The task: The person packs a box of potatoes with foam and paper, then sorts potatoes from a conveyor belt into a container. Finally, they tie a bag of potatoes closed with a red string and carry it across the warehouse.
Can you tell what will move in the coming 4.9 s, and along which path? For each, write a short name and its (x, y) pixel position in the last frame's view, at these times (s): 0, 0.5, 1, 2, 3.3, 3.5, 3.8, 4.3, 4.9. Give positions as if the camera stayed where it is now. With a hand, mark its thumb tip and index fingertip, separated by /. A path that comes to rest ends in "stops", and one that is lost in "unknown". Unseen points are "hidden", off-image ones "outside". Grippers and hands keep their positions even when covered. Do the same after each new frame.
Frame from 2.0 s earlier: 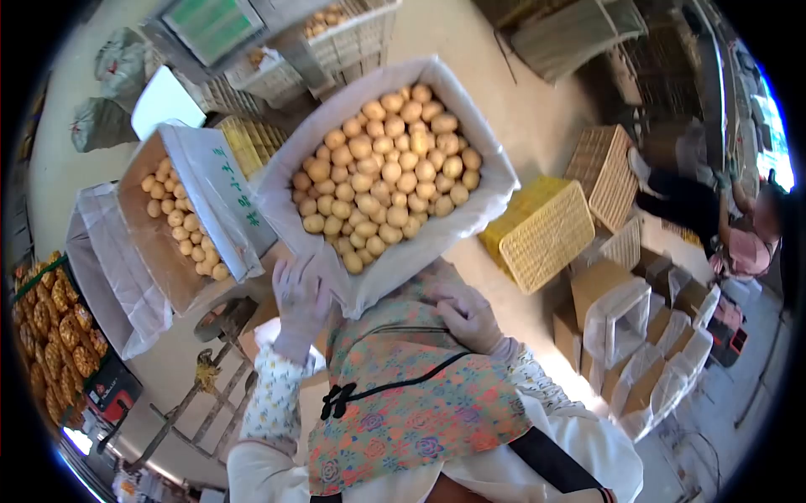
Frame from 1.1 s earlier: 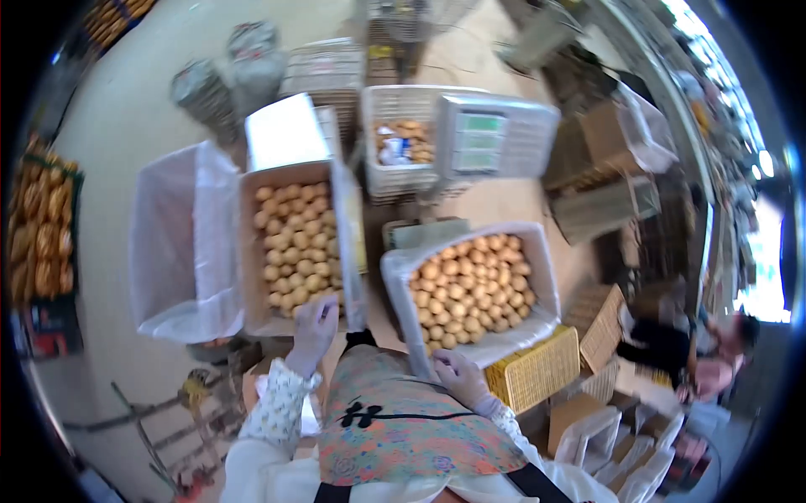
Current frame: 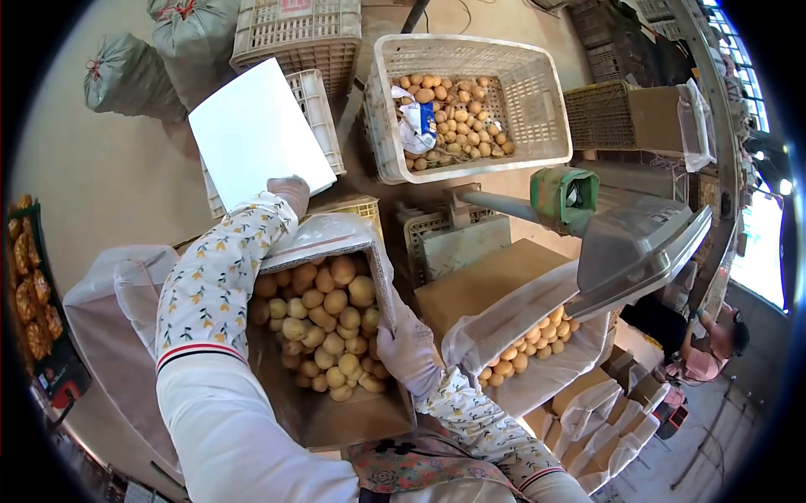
white paper sheet: (261, 136) (263, 159) (295, 283) (161, 155) (517, 334) (536, 342) (514, 331) (530, 328) (530, 328)
white mesh liner bag holding potatoes: (529, 346) (529, 346) (529, 346) (529, 346) (529, 346) (529, 346) (529, 356) (543, 374) (553, 346)
left hand: (297, 205)/(294, 181) (257, 204)/(249, 203) (395, 497)/(344, 487) outside (493, 430)/(474, 420) (429, 392)/(430, 375) (453, 352)/(447, 340) (498, 438)/(495, 435) (602, 314)/(599, 311)
right hand: (387, 321)/(391, 283) (384, 324)/(395, 286) (452, 486)/(491, 419) (255, 397)/(139, 358) (575, 325)/(589, 301) (565, 358)/(588, 332) (520, 352)/(542, 320) (577, 386)/(572, 390) (692, 424)/(698, 416)

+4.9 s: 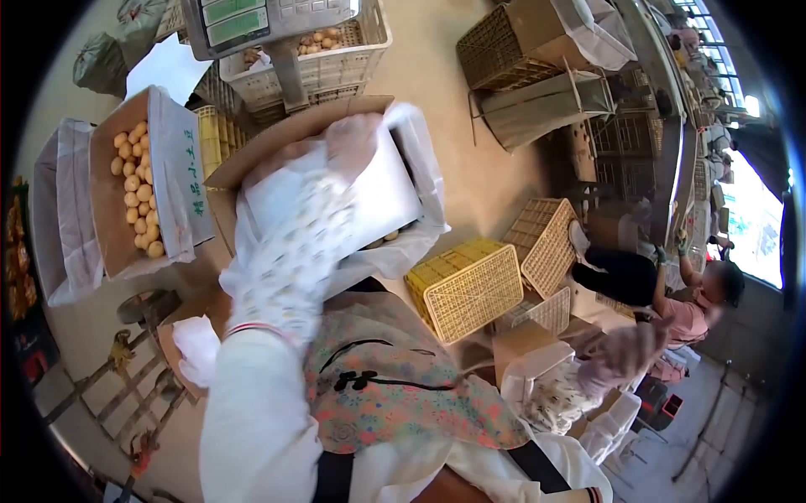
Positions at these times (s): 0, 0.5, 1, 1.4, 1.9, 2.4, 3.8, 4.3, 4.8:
cardboard box packed with potatoes: (327, 195) (327, 195) (327, 195) (331, 202) (328, 201) (326, 239) (178, 376) (186, 396) (185, 390)
white mesh liner bag holding potatoes: (346, 201) (330, 214) (316, 210) (325, 195) (312, 201) (312, 250) (176, 380) (183, 399) (186, 392)
thin red elastic string: hidden hidden hidden (403, 220) (417, 223) (402, 240) hidden (144, 367) (154, 406)
left hand: (377, 132)/(378, 133) (268, 277)/(257, 257) (316, 261)/(292, 233) (263, 189)/(257, 179) (245, 257)/(240, 264) (278, 331)/(277, 332) (205, 435)/(213, 433) (210, 443)/(217, 442) (221, 426)/(227, 425)
right hand: (665, 335)/(671, 306) (418, 185)/(426, 170) (318, 165)/(321, 159) (426, 115)/(431, 99) (405, 165)/(412, 149) (382, 191)/(403, 176) (156, 323)/(155, 313) (159, 349)/(155, 340) (161, 351)/(157, 341)

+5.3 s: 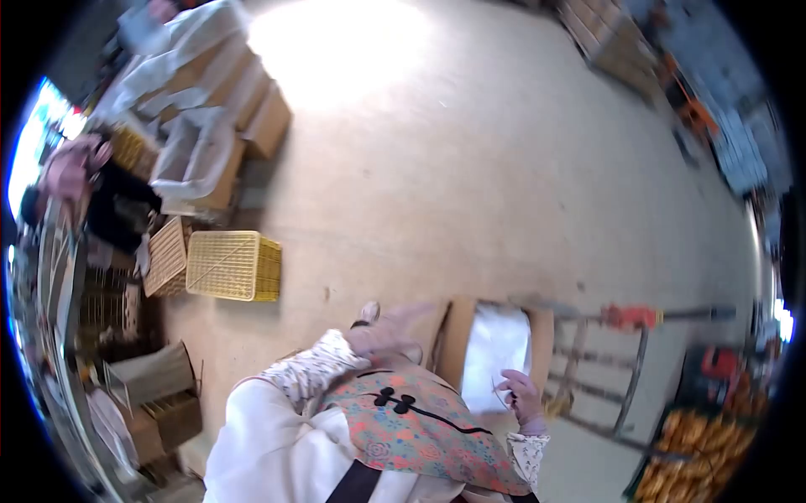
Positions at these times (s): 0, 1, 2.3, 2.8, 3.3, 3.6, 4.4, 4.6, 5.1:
thin red elastic string: (504, 396) (268, 76) (217, 9) hidden hidden hidden (148, 200) (159, 194) (190, 177)
empty cardboard box with white mesh lining: (195, 57) (195, 57) (176, 10) (198, 25) (181, 40) (158, 54) (136, 236) (177, 247) (202, 250)
empty cardboard box with white mesh lining: (201, 161) (201, 161) (201, 161) (207, 156) (172, 158) (174, 178) stops
left hand: (420, 346)/(432, 305) (200, 172)/(199, 173) (199, 89)/(199, 97) (185, 154)/(185, 163) (159, 159)/(162, 159) (132, 130)/(136, 129) (181, 274)/(183, 283) (175, 272)/(175, 284) (189, 256)/(183, 264)
right hand: (505, 385)/(499, 382) (241, 36)/(241, 35) outside outside (161, 11)/(174, 0) (150, 5)/(153, 0) (160, 192)/(158, 197) (194, 205)/(194, 212) (161, 181)/(163, 181)

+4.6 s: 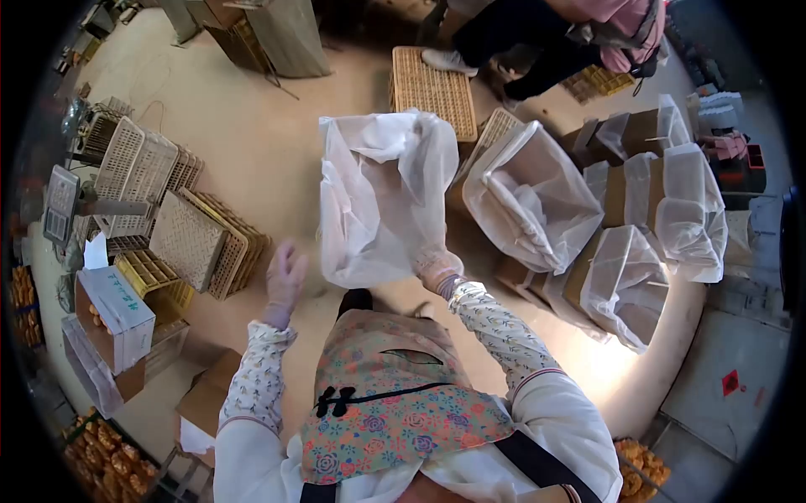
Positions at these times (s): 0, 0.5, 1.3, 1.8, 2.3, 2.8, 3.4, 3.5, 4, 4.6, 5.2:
thin red elastic string: (457, 232) (471, 238) (446, 209) (452, 187) hidden hidden (461, 150) (450, 154) (383, 187) (448, 192) (304, 243)
empty cardboard box with white mesh lining: (384, 199) (381, 212) (369, 202) (381, 196) (383, 185) (380, 181) (378, 195) (378, 195) (378, 195) (378, 195) (366, 206)
left hand: (302, 258)/(292, 242) (382, 189)/(377, 171) (388, 260)/(379, 254) (387, 179)/(372, 178) (377, 184)/(372, 186) (392, 179)/(385, 172) (301, 156)/(296, 153) (335, 158)/(322, 134) (318, 191)/(324, 186) (308, 247)/(316, 218) (331, 293)/(332, 270)
right hand: (422, 273)/(414, 264) (492, 227)/(495, 219) (427, 247)/(439, 229) (438, 199)/(457, 179) (427, 156)/(440, 138) (430, 141)/(444, 129) (474, 137)/(470, 132) (462, 149)/(455, 146) (461, 166)/(449, 156) (438, 228)/(439, 205) (421, 276)/(423, 263)

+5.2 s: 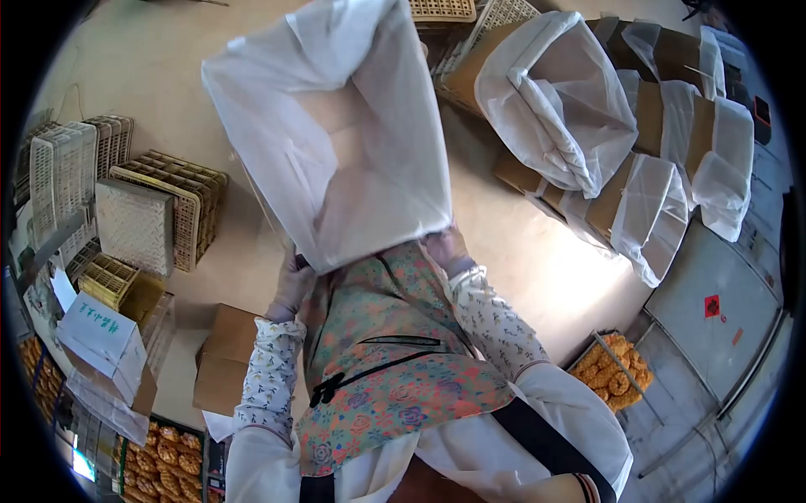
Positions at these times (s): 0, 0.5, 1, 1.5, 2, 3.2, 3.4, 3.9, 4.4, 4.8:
thin red elastic string: (262, 207) (429, 79) (658, 7) hidden hidden hidden hidden hidden hidden hidden
empty cardboard box with white mesh lining: (340, 132) (324, 97) (659, 13) (612, 24) (584, 2) stops
empty cardboard box with white mesh lining: (548, 101) (548, 101) (548, 101) (531, 91) (560, 94) stops
left hand: (315, 266)/(308, 232) (282, 248)/(249, 224) (553, 140)/(504, 93) (514, 109)/(510, 115) (335, 172)/(340, 172) unknown
right hand: (431, 219)/(430, 200) (403, 118)/(412, 114) (678, 124)/(669, 112) (607, 39)/(600, 36) (533, 102)/(521, 104) outside unknown

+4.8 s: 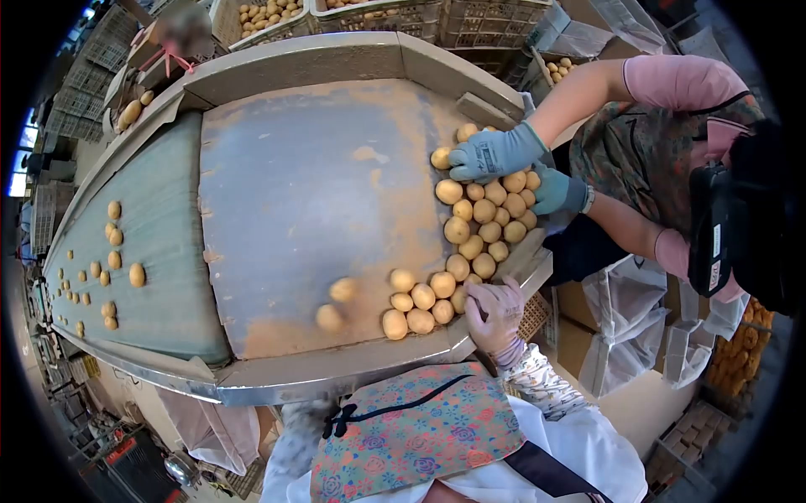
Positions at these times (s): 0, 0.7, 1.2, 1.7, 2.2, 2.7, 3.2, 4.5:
round yellow potato: hidden hidden hidden hidden hidden (426, 218) (420, 196) outside
left hand: (348, 368)/(345, 353) (354, 338)/(354, 329) (343, 403)/(341, 391) (395, 346)/(387, 305) (342, 329)/(330, 291) (379, 337)/(375, 308) (368, 319)/(362, 289) (335, 309)/(341, 274)
right hand: (473, 298)/(473, 287) (473, 297)/(473, 283) (465, 305)/(466, 292) (431, 283)/(453, 239) (461, 253)/(471, 221) (438, 235)/(433, 218) (417, 206)/(407, 187) outside

